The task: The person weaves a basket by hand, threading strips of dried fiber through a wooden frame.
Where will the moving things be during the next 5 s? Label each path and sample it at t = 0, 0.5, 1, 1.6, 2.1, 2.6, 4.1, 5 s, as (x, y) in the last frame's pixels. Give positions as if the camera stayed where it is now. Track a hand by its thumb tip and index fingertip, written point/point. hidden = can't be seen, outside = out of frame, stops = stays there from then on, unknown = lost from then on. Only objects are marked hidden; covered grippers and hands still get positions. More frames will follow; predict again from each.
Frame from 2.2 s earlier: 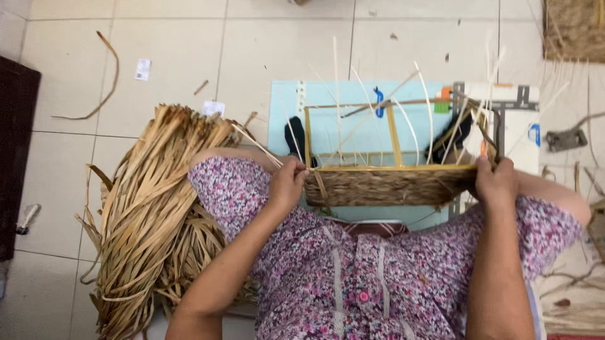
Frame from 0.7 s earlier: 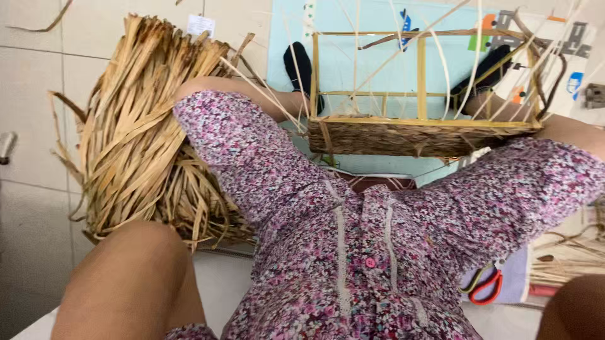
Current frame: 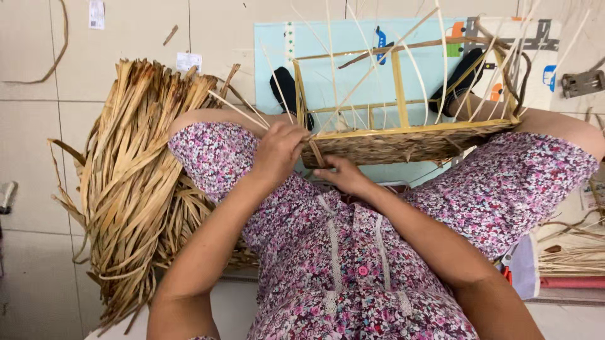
partly woven rectangular basket: (405, 111) (413, 110) (413, 113) (407, 124) (425, 127) (405, 146) (406, 135) (407, 135)
flat dried fiber strip: (318, 156) (341, 136) (390, 221) (427, 143) (508, 129) (344, 139) (328, 256) (324, 240)
left hand: (305, 143)/(308, 133) (316, 140)/(315, 139) (324, 137)/(322, 134) (322, 140)/(322, 138) (340, 137)/(339, 137) (313, 157)/(325, 154) (314, 158)/(317, 157) (310, 161)/(319, 155)
right hand: (316, 173)/(316, 165) (346, 115)/(322, 106) (420, 113)/(406, 113) (438, 27)/(420, 18) unknown

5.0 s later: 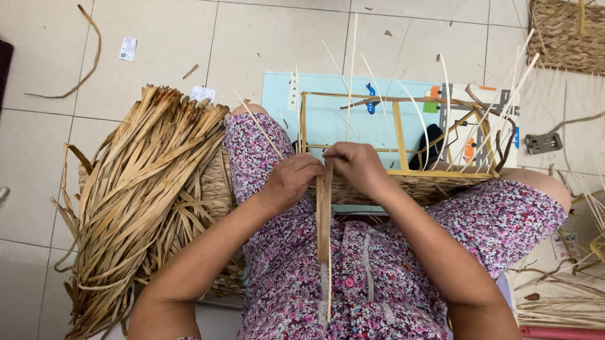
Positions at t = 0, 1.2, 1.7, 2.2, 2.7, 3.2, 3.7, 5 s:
flat dried fiber strip: (323, 236) (314, 91) (318, 215) (310, 231) (318, 232) (339, 257) (332, 216) (321, 221)
left hand: (312, 175)/(320, 170) (321, 164)/(322, 161) (324, 162)/(323, 151) (325, 162)/(322, 150) (328, 165)/(332, 162) (330, 165)/(322, 154) (327, 166)/(334, 160) (321, 165)/(328, 164)
right hand: (330, 159)/(326, 154) (335, 180)/(331, 173) (329, 223)/(327, 222) (309, 277)/(315, 274) (323, 182)/(322, 191) (325, 206)/(326, 216) (338, 168)/(325, 161) (359, 166)/(356, 157)

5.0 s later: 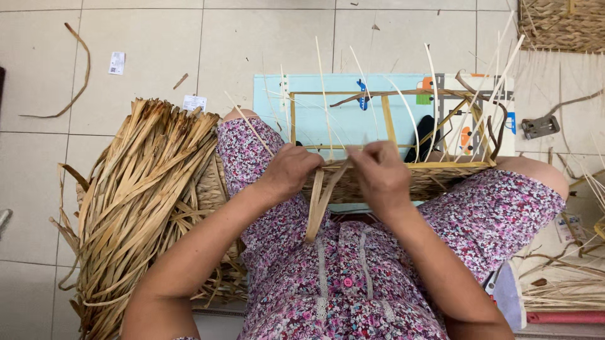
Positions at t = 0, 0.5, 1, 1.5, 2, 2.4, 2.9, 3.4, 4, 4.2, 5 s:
flat dried fiber strip: (315, 222) (334, 172) (329, 121) (308, 192) (314, 216) (329, 214) (352, 220) (438, 131) (343, 143) (337, 133) (327, 188)
right hand: (349, 165)/(345, 156) (328, 159)/(330, 156) (333, 176)/(335, 168) (321, 197)/(324, 200) (317, 186)/(312, 189) (325, 207)/(319, 202) (346, 186)/(339, 199) (444, 126)/(460, 106) (336, 160)/(337, 153) (336, 159)/(337, 154) (330, 212)/(339, 209)

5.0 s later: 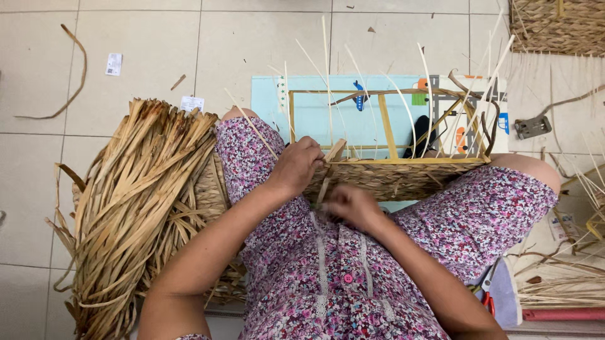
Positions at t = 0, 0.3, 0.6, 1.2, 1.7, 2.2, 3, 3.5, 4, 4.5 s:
flat dried fiber strip: (325, 184) (322, 183) (322, 188) (330, 188) (356, 198) (350, 209) (332, 146) (317, 186) (322, 178) (330, 169)
left hand: (322, 163)/(320, 159) (321, 162)/(319, 159) (320, 162)/(318, 162) (318, 168)/(319, 158) (316, 160)/(313, 158) (334, 164)/(332, 162) (317, 180)/(321, 167) (324, 173)/(327, 159) (327, 170)/(328, 158) (327, 170)/(327, 164)
right hand: (328, 209)/(337, 205) (327, 186)/(330, 188) (325, 193)/(326, 197) (327, 194)/(325, 193) (349, 184)/(343, 194) (343, 197)/(339, 206) (356, 166)/(342, 140) (328, 183)/(323, 161) (331, 161)/(333, 156) (335, 161)/(334, 155)

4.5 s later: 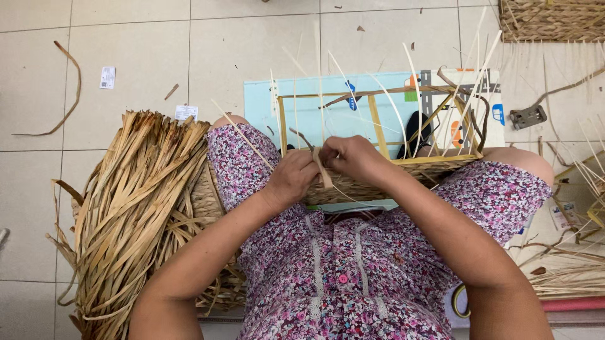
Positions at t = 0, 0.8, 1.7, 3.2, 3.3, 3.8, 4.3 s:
flat dried fiber strip: (323, 172) (332, 144) (366, 197) (340, 179) (345, 180) (338, 177) (345, 185)
left hand: (320, 173)/(320, 167) (320, 166)/(319, 169) (319, 165)/(316, 158) (320, 167)/(322, 160) (327, 175)/(331, 171) (321, 158)/(302, 126) (312, 170)/(320, 161)
right hand: (328, 163)/(327, 157) (331, 177)/(330, 172) (382, 208)/(372, 199) (344, 187)/(346, 195) (349, 184)/(353, 185) (344, 192)/(340, 193) (340, 170)/(326, 150)

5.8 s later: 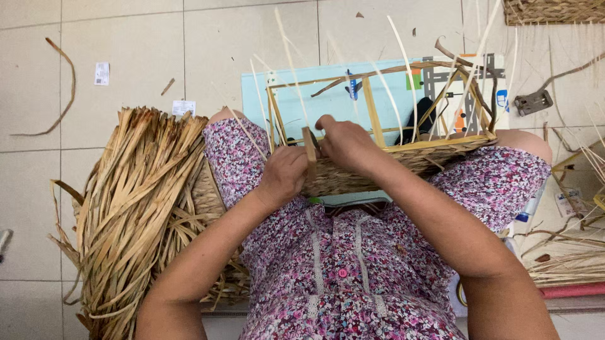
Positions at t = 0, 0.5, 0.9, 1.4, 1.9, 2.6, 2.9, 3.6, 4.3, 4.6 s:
flat dried fiber strip: (310, 146) (327, 108) (324, 103) (318, 196) (334, 183) (370, 189) (357, 200) (338, 176) (348, 119) (353, 129)
left hand: (309, 163)/(314, 156) (319, 155)/(323, 150) (318, 158)/(316, 151) (320, 157)/(316, 153) (320, 162)/(314, 154) (323, 162)/(319, 159) (322, 165)/(322, 161) (320, 162)/(322, 159) (322, 167)/(333, 160) (323, 168)/(334, 162)
right hand: (322, 144)/(323, 127) (345, 144)/(347, 141) (336, 172)/(331, 163) (319, 181)/(318, 189) (333, 189)/(331, 198) (363, 141)/(339, 166) (327, 153)/(330, 142) (341, 162)/(342, 154) (356, 137)/(349, 122) (350, 114)/(353, 98)

